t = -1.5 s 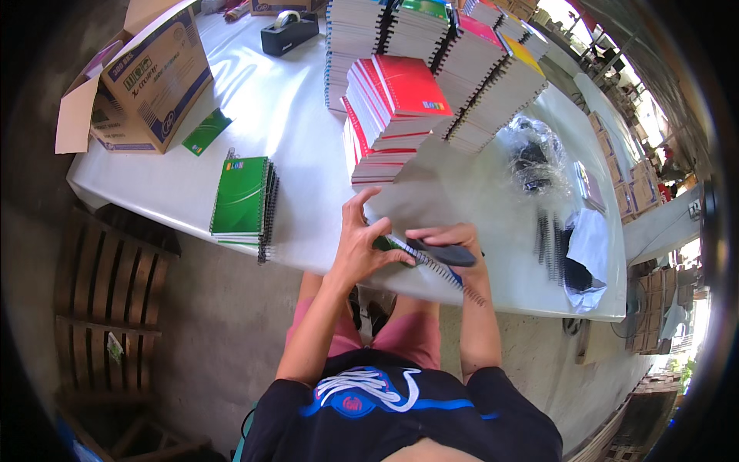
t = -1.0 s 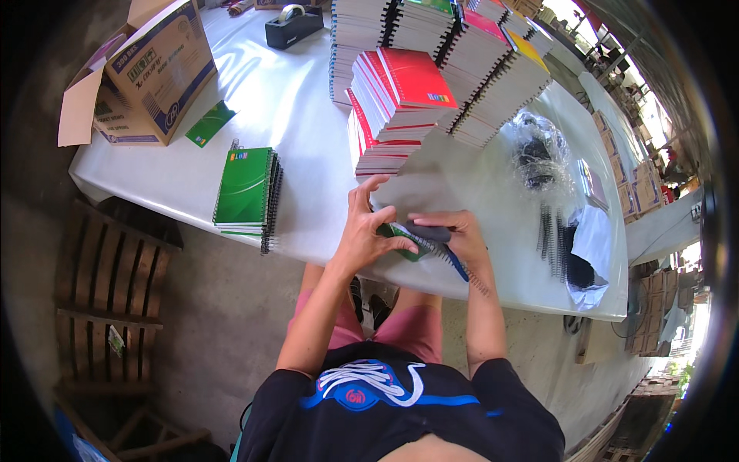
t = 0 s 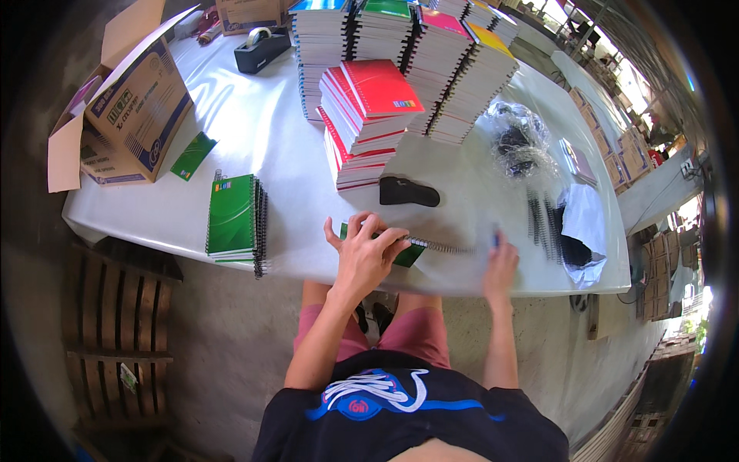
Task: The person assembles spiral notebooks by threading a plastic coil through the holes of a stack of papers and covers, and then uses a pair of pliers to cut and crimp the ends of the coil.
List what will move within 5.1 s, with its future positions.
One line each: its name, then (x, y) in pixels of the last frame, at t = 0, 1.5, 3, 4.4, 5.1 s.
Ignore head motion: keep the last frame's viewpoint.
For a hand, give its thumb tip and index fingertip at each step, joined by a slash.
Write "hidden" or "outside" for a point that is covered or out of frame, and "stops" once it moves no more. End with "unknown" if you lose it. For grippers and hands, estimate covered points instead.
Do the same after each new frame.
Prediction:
black spiral coil: (436, 246) (438, 237) (447, 273) (426, 236) (427, 233)
black rubber pad tool: (409, 192) (409, 192) (417, 246) (400, 189) (400, 189)
blue-handled pliers: (497, 239) (498, 220) (478, 224) stops
left hand: (405, 245)/(401, 235) (406, 249)/(399, 237) (412, 262)/(380, 243) (407, 248)/(391, 223) (406, 243)/(389, 214)
right hand: (486, 252)/(500, 234) (479, 227)/(492, 220) (425, 249)/(419, 238) (413, 236)/(417, 232) (416, 235)/(416, 227)

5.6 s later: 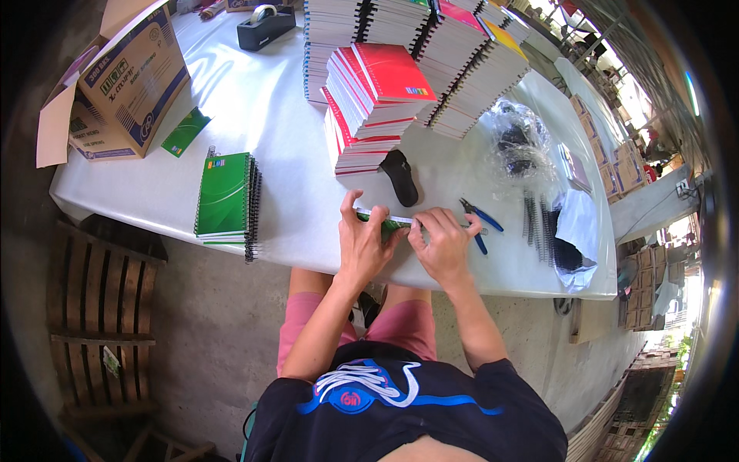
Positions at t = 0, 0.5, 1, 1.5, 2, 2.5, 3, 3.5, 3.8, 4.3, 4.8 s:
green spiral notebook: (388, 224) (388, 235) (394, 238) (393, 238) (390, 240) (401, 243) (403, 248) (402, 244) (402, 243) (384, 210) (374, 211)
black spiral coil: (420, 228) (444, 259) (440, 257) (435, 256) (432, 261) (417, 243) (417, 246) (415, 239) (413, 231) (393, 201) (383, 201)
black rubber pad tool: (400, 177) (397, 171) (433, 239) (448, 244) (421, 248) (398, 217) (407, 221) (422, 197) (406, 200) stops
blue-handled pliers: (477, 219) (477, 219) (477, 219) (477, 219) (477, 219) (477, 219) (477, 219) (477, 219) (471, 222) (412, 248) (391, 256)
left hand: (397, 233)/(383, 213) (403, 250)/(382, 220) (410, 251)/(385, 225) (405, 254)/(385, 228) (404, 250)/(380, 213) (408, 254)/(371, 208) (410, 256)/(372, 205) (407, 241)/(375, 203) (383, 223)/(378, 216) (369, 222)/(356, 199) (358, 227)/(311, 207)
right hand: (413, 226)/(418, 221) (400, 188)/(411, 170) (434, 246)/(427, 230) (423, 242)/(416, 230) (418, 237)/(410, 224) (410, 227)/(403, 215) (401, 223)/(394, 210) (424, 212)/(425, 188) (461, 234)/(477, 210) (403, 259)/(407, 230) (384, 266)/(383, 236)

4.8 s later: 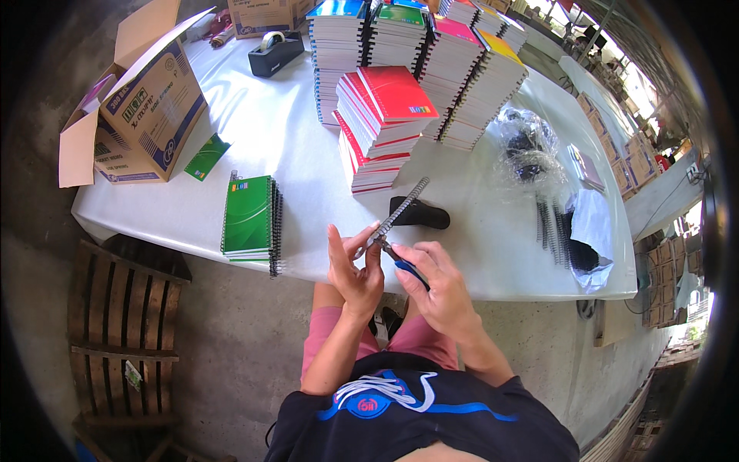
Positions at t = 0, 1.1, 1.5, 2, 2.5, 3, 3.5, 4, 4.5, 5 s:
green spiral notebook: (388, 225) (296, 220) (246, 216) (248, 216) (250, 235) (248, 238) (274, 268) hidden hidden hidden
black spiral coil: (395, 215) (266, 198) (225, 216) (225, 206) (228, 223) (229, 224) hidden hidden hidden hidden
blue-handled pliers: (403, 264) (476, 264) stops
stack of green spiral notebooks: (252, 219) (252, 219) (252, 219) (251, 220) (253, 239) (251, 243) (287, 279) (321, 249) (328, 236) (328, 240)
left hand: (374, 241)/(329, 224) (251, 261)/(232, 250) (226, 246)/(211, 236) (219, 239)/(225, 220) (229, 253)/(217, 234) (235, 254)/(233, 246) (242, 280)/(271, 267) (267, 233)/(292, 251) (339, 275)/(288, 224) (343, 292)/(276, 221)
right hand: (399, 275)/(397, 248) (323, 199)/(329, 168) (270, 177)/(272, 166) (270, 175)/(261, 180) (270, 200)/(264, 198) (270, 207)/(264, 200) (342, 266)/(318, 240) (361, 268)/(338, 217) (365, 260)/(337, 202) (355, 272)/(373, 180)

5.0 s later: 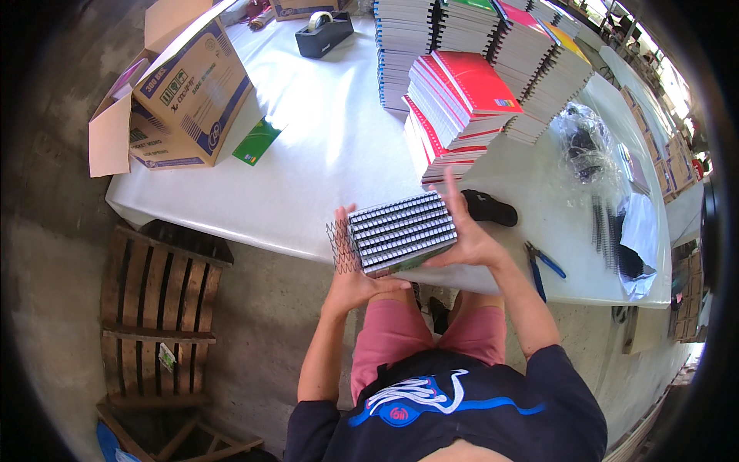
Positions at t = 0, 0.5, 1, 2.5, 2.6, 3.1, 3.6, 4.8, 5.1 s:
green spiral notebook: hidden hidden (331, 209) (410, 244) (427, 243) hidden hidden hidden hidden
blue-handled pliers: (539, 263) (539, 263) (534, 263) (477, 240) (489, 232) (471, 273) (502, 248) (437, 326) (424, 340)
stack of green spiral notebooks: (400, 233) (400, 243) (352, 223) (421, 251) (439, 250) (416, 280) (437, 279) (414, 397) (407, 389)
left hand: (409, 288)/(343, 210) (401, 270)/(362, 224) (351, 251)/(327, 242) (394, 287)/(413, 287) (403, 322)/(415, 300) (426, 313)/(413, 266) (433, 315)/(408, 249) (408, 356)/(355, 254) (374, 323)/(321, 266)
right hand: (424, 268)/(447, 172) (420, 263)/(423, 199) (516, 275)/(547, 243) (426, 248)/(423, 226) (433, 249)/(433, 220) (445, 317)/(457, 256) (459, 305)/(458, 233) (417, 339)/(377, 361) (417, 330)/(388, 356)

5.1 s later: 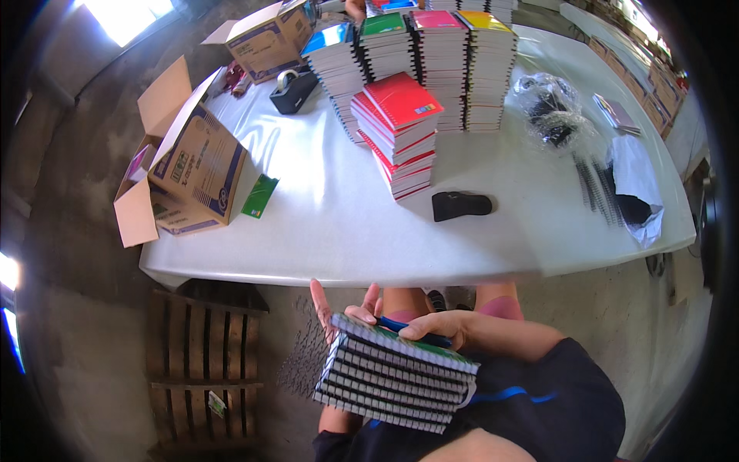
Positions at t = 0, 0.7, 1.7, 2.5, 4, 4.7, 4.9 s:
blue-handled pliers: (410, 331) (497, 255) (439, 275) (479, 212) (475, 190) (466, 207) (471, 193)
stack of green spiral notebooks: (393, 374) (370, 311) (400, 303) (406, 268) (416, 249) stops
left hand: (353, 318)/(315, 285) (335, 318)/(355, 295) (359, 290)/(387, 273) (370, 236)/(400, 233) (382, 220)/(406, 216) stops
right hand: (403, 325)/(387, 353) (506, 287)/(485, 267) (424, 290)/(425, 267) (489, 222)/(475, 196) (488, 202)/(484, 176) (477, 214)/(475, 197) (484, 203)/(482, 179)

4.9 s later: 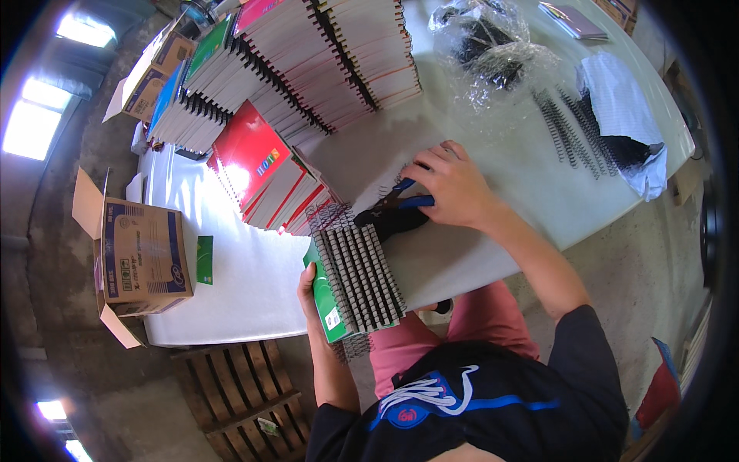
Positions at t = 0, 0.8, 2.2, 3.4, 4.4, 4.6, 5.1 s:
blue-handled pliers: (400, 199) (393, 214) (392, 220) (375, 216) (383, 214) (369, 210) (370, 218)
left hand: (306, 265)/(332, 248) (308, 274)/(337, 256) (311, 274)/(337, 254) (318, 273)/(343, 253) stops
right hand: (421, 203)/(408, 177) (411, 217)/(391, 194) (409, 229)/(397, 205) (392, 218)/(374, 194) (398, 214)/(384, 193) (391, 212)/(372, 186) (383, 220)/(370, 200)

